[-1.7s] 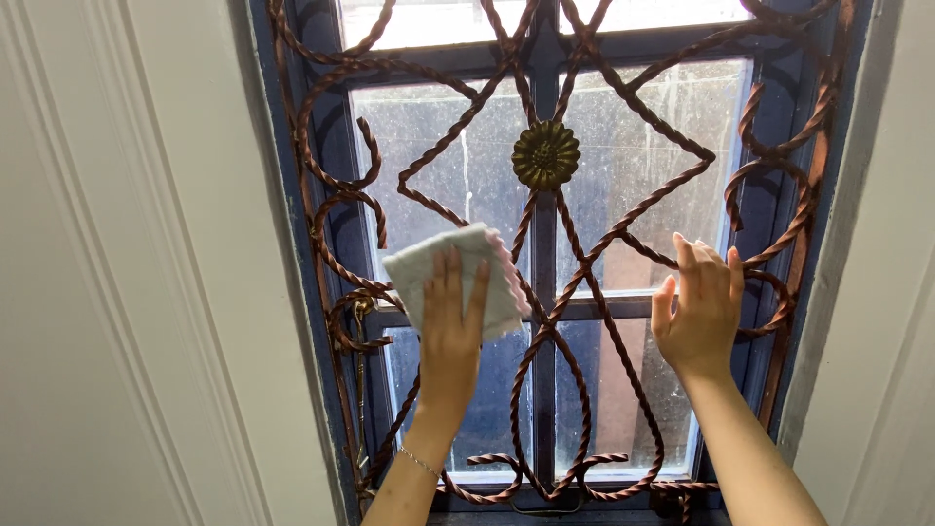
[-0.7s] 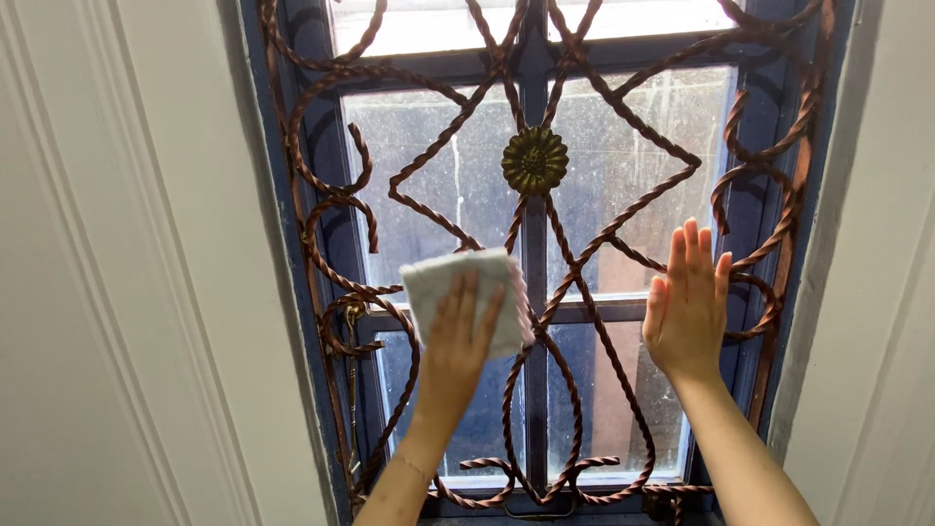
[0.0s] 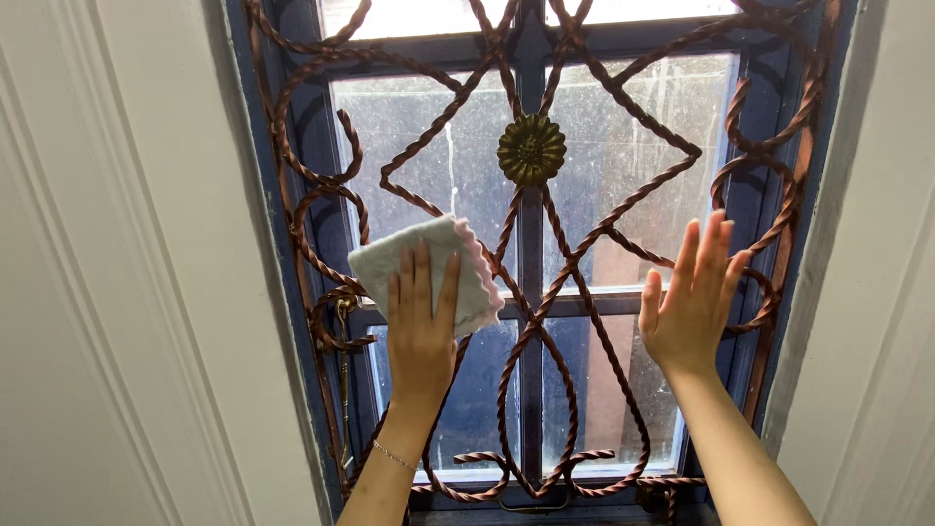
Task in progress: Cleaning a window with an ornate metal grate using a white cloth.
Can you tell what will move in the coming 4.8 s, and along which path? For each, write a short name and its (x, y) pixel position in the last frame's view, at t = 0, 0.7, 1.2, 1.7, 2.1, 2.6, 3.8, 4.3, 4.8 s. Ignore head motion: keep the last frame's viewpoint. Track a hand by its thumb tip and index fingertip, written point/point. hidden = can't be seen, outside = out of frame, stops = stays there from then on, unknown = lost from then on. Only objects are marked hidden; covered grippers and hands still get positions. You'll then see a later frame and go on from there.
folded white cloth: (427, 278) (463, 317) (456, 291) (500, 352) (382, 276) (530, 338) (539, 359) (386, 241) (549, 363)
left hand: (455, 306)/(459, 259) (473, 335)/(494, 299) (466, 317)/(486, 271) (521, 382)/(543, 343) (405, 309)/(411, 253) (545, 367)/(556, 326) (567, 389)/(577, 345) (410, 274)/(426, 218) (555, 382)/(585, 357)

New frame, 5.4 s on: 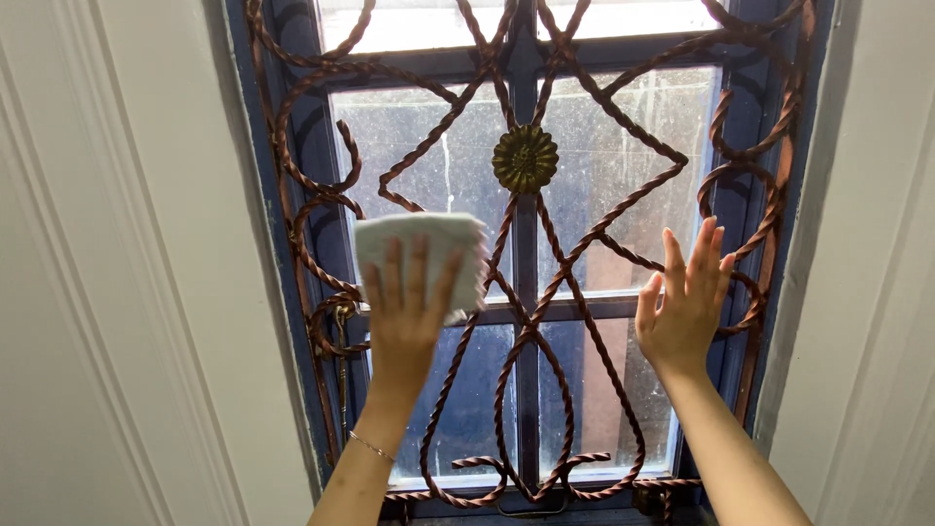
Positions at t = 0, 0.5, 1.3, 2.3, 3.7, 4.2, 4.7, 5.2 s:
folded white cloth: (421, 269) (496, 315) (405, 282) (359, 277) (509, 325) (487, 315) (421, 274) (501, 337)
left hand: (444, 295)/(469, 262) (489, 334)/(514, 295) (409, 314)/(437, 262) (375, 304)/(387, 255) (496, 349)/(524, 308) (478, 350)/(532, 318) (417, 304)/(444, 248) (507, 382)/(540, 335)

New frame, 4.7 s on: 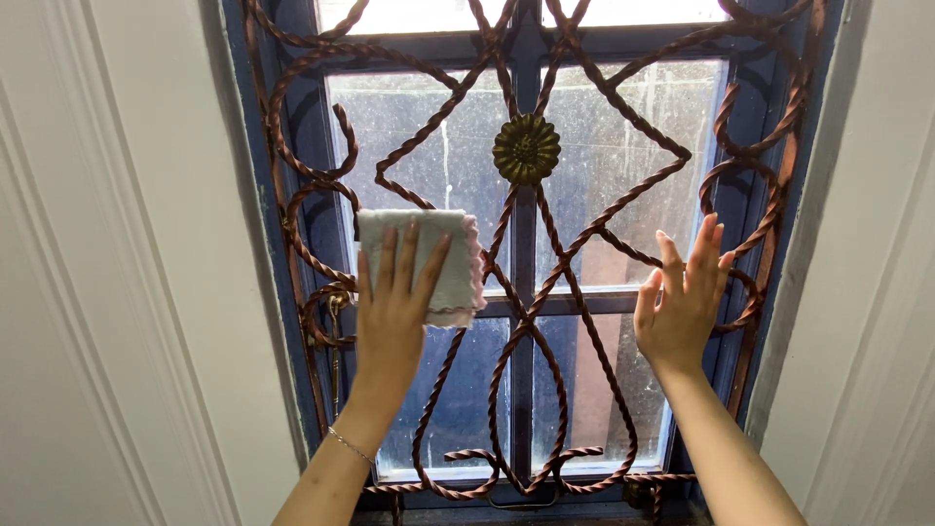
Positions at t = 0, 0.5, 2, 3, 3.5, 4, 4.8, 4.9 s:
folded white cloth: (419, 267) (499, 332) (385, 226) (404, 237) (503, 346) (394, 227) (493, 322) (457, 281)
left hand: (415, 297)/(443, 241) (504, 377)/(538, 329) (405, 254)/(421, 201) (419, 272)/(436, 213) (486, 366)/(545, 342) (397, 257)/(426, 207) (477, 347)/(524, 329) (453, 318)/(491, 285)
right hand: (657, 273)/(663, 234) (656, 272)/(663, 234) (661, 271)/(666, 234) (660, 272)/(665, 237) (659, 273)/(663, 238) (661, 273)/(664, 239) (659, 274)/(684, 226) (658, 275)/(692, 227)

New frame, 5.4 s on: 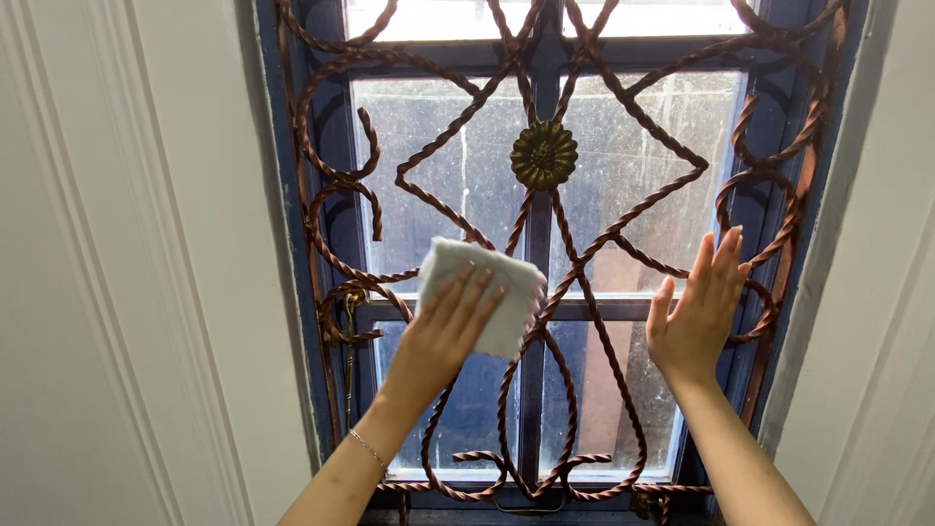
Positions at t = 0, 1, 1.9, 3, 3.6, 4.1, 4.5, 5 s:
folded white cloth: (479, 300) (460, 246) (417, 228) (467, 278) (515, 352) (497, 336) (405, 238) (518, 393)
left hand: (462, 319)/(497, 288) (448, 270)/(480, 233) (410, 269)/(459, 220) (443, 317)/(504, 283) (506, 375)/(555, 351) (470, 347)/(540, 345) (395, 269)/(438, 221) (503, 411)/(562, 397)
right hand: (670, 278)/(714, 236) (672, 278)/(701, 235) (672, 278)/(696, 235) (673, 278)/(688, 245) (676, 279)/(688, 248) stops

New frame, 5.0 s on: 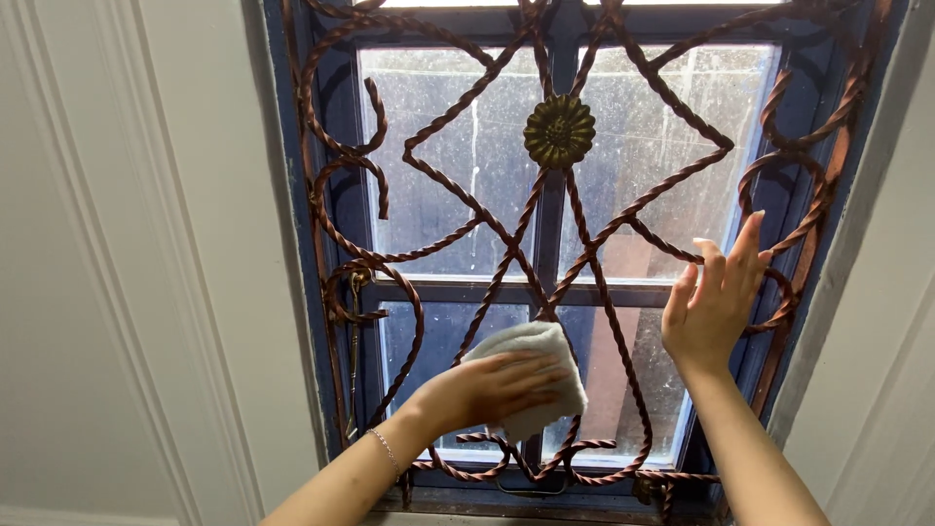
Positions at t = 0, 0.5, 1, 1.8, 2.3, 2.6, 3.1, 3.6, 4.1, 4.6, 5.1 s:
folded white cloth: (523, 380) (420, 232) (532, 337) (471, 229) (534, 414) (496, 264) (532, 325) (519, 295) (465, 248) (540, 384) (459, 253)
left hand: (508, 398)/(568, 386) (418, 268)/(460, 223) (519, 348)/(574, 339) (461, 264)/(503, 227) (517, 416)/(565, 419) (479, 291)/(527, 268) (513, 347)/(569, 329) (498, 308)/(551, 294) (456, 270)/(491, 232) (542, 410)/(573, 384) (456, 279)/(489, 235)

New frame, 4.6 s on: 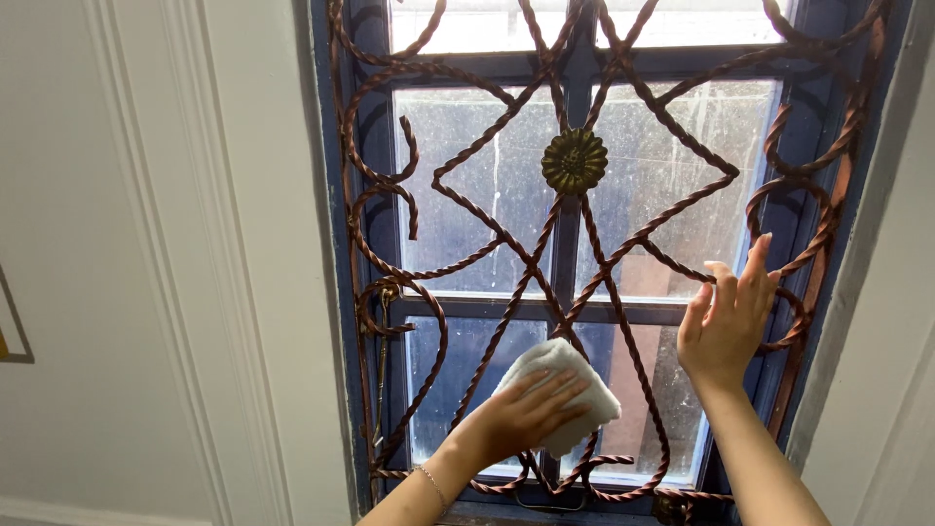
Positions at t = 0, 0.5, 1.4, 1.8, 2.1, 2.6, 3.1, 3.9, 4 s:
folded white cloth: (554, 397) (477, 269) (504, 302) (524, 306) (418, 277) (569, 395) (475, 281) (568, 400) (544, 326)
left hand: (555, 423)/(586, 398) (473, 293)/(505, 252) (491, 319)/(525, 285) (512, 335)/(550, 300) (419, 303)/(435, 256) (566, 415)/(605, 395) (477, 306)/(503, 267) (565, 413)/(606, 405) (540, 364)/(570, 326)
right hand: (707, 285)/(713, 264) (707, 286)/(711, 265) (698, 287)/(731, 243) (696, 290)/(718, 241) (692, 290)/(716, 240) (692, 290)/(709, 243) stops

